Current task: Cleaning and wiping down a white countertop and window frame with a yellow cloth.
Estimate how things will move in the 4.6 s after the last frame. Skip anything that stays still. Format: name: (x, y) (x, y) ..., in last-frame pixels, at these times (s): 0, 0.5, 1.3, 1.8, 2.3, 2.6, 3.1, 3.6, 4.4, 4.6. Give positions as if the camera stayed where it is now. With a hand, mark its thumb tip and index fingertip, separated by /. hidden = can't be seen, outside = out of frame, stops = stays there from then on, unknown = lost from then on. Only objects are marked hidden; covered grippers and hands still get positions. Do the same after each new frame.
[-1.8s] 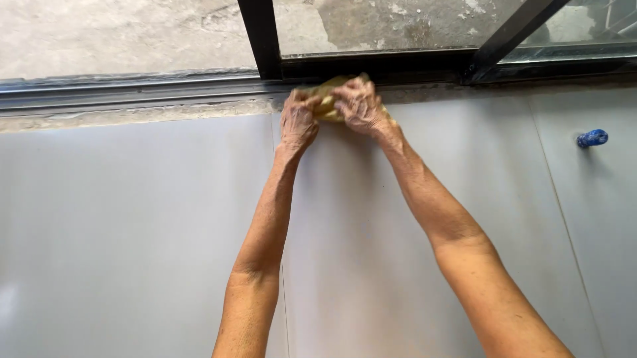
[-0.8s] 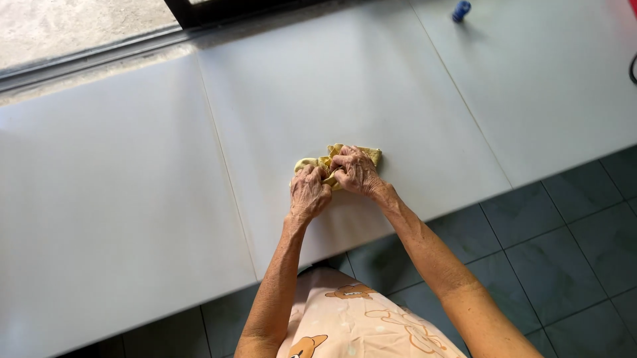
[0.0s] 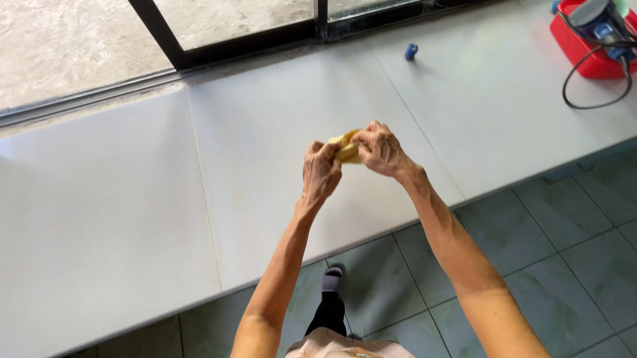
yellow cloth: (346, 148) (344, 120) (379, 235) (300, 181) (340, 236) (389, 213) (412, 148) (416, 200) (234, 155) (225, 173)
left hand: (334, 162)/(340, 149) (328, 144)/(336, 124) (363, 258)/(374, 236) (283, 206)/(291, 188) (331, 257)/(338, 246) (373, 227)/(381, 218) (400, 169)/(408, 151) (415, 207)/(419, 201) (223, 174)/(228, 157) (218, 184)/(219, 179)
right hand: (363, 149)/(355, 144) (356, 131)/(346, 123) (398, 227)/(386, 224) (309, 191)/(302, 179) (356, 242)/(346, 236) (399, 217)/(391, 210) (423, 153)/(417, 147) (430, 198)/(423, 196) (248, 158)/(243, 150) (232, 180)/(229, 172)

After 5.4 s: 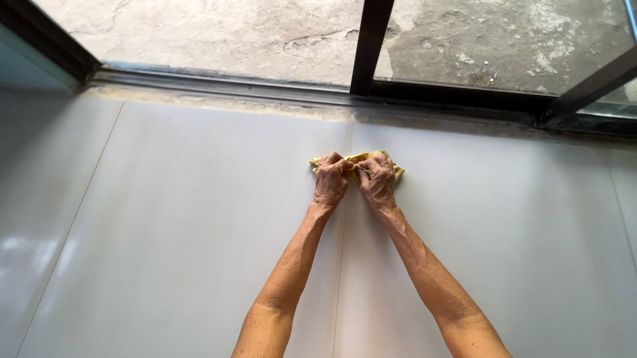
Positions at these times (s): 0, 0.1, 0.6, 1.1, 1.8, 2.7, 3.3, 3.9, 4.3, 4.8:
yellow cloth: (355, 164) (355, 147) (354, 130) (356, 167) (351, 180) (356, 294) outside outside (327, 298) (341, 176)
left hand: (351, 168)/(352, 165) (354, 149)/(353, 149) (349, 131)/(350, 128) (351, 172)/(355, 168) (341, 187)/(349, 177) (347, 301)/(355, 288) outside outside (313, 304)/(321, 300) (332, 176)/(335, 173)
right hand: (358, 168)/(360, 164) (360, 149)/(362, 147) (359, 132)/(361, 126) (362, 176)/(364, 172) (353, 187)/(358, 178) (362, 301)/(364, 293) outside outside (329, 313)/(331, 307) (344, 183)/(346, 179)

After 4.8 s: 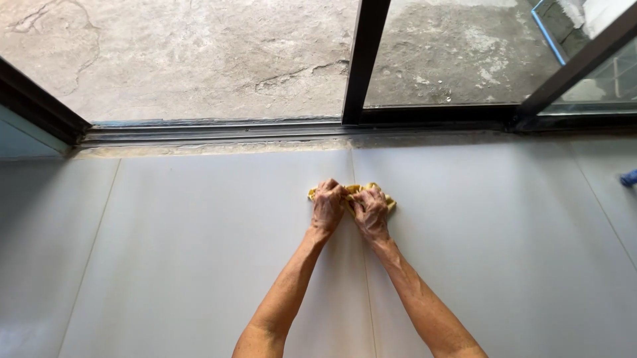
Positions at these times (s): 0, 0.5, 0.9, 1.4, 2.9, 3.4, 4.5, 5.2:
yellow cloth: (351, 195) (343, 140) (339, 189) (327, 201) (303, 214) (295, 150) (356, 251) outside
left hand: (344, 196)/(346, 193) (337, 144)/(338, 138) (330, 197)/(335, 188) (318, 204)/(319, 202) (292, 221)/(299, 215) (289, 154)/(289, 147) (343, 261)/(359, 249) outside
right hand: (355, 201)/(356, 197) (346, 141)/(348, 136) (348, 192)/(346, 185) (334, 208)/(333, 203) (309, 221)/(310, 218) (300, 151)/(299, 144) (366, 256)/(365, 247) outside

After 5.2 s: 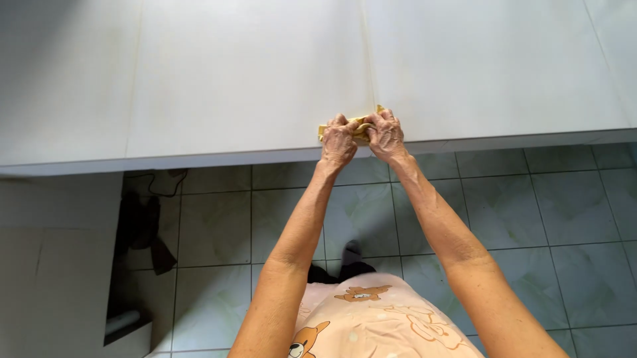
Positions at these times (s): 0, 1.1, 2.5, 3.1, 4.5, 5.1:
yellow cloth: (358, 129) (340, 90) (352, 89) (362, 0) (378, 85) (466, 82)
left hand: (348, 136)/(359, 125) (322, 123)/(324, 91) (348, 93)/(344, 88) (357, 2)/(354, 1) (367, 89)/(372, 81) (454, 86)/(455, 83)
right hand: (369, 129)/(366, 121) (352, 89)/(358, 80) (355, 97)/(360, 92) (366, 2)/outside (384, 95)/(382, 89) (466, 91)/(469, 89)

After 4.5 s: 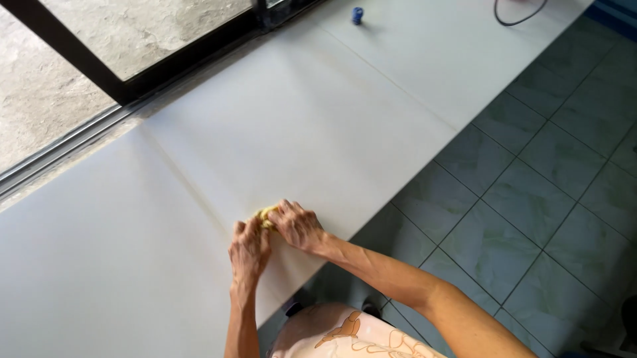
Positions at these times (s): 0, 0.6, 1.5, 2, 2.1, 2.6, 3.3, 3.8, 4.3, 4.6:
yellow cloth: (267, 217) (334, 164) (338, 50) (429, 110) (433, 116) (382, 76) (354, 58) (336, 46) (414, 99) (434, 115)
left hand: (260, 228)/(259, 217) (327, 172)/(327, 170) (336, 55)/(331, 52) (426, 119)/(423, 106) (432, 131)/(430, 121) (378, 79)/(376, 81) (304, 16)/(302, 14) (332, 49)/(326, 49) (408, 108)/(402, 105) (424, 112)/(418, 108)
right hand: (279, 222)/(273, 217) (340, 170)/(340, 168) (346, 51)/(344, 50) (436, 118)/(436, 114) (440, 124)/(442, 119) (387, 79)/(385, 75) (314, 12)/(315, 6) (341, 45)/(341, 43) (425, 101)/(421, 97) (423, 114)/(422, 118)

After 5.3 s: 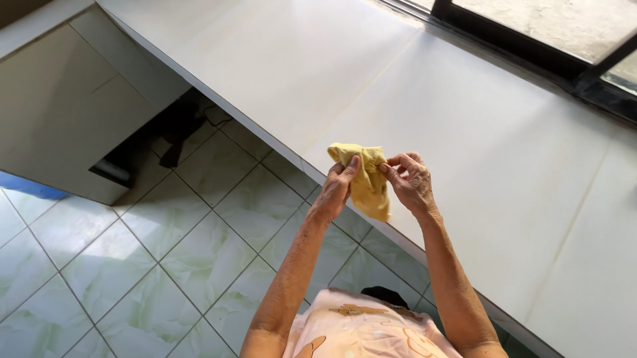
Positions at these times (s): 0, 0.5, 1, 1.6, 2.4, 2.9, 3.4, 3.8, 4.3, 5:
yellow cloth: (366, 179) (357, 118) (363, 126) (418, 55) (394, 92) (352, 156) (297, 127) (301, 76) (354, 25) (329, 34)
left hand: (357, 159)/(368, 160) (330, 103)/(333, 104) (343, 131)/(344, 123) (409, 47)/(407, 46) (384, 99)/(393, 88) (335, 161)/(347, 152) (279, 131)/(286, 124) (284, 80)/(291, 74) (343, 27)/(348, 19) (308, 41)/(319, 33)
right hand: (380, 166)/(384, 165) (376, 82)/(379, 89) (347, 134)/(351, 126) (418, 55)/(416, 51) (390, 98)/(395, 93) (344, 165)/(350, 162) (291, 133)/(293, 126) (292, 77)/(293, 72) (350, 24)/(351, 20) (322, 39)/(322, 32)

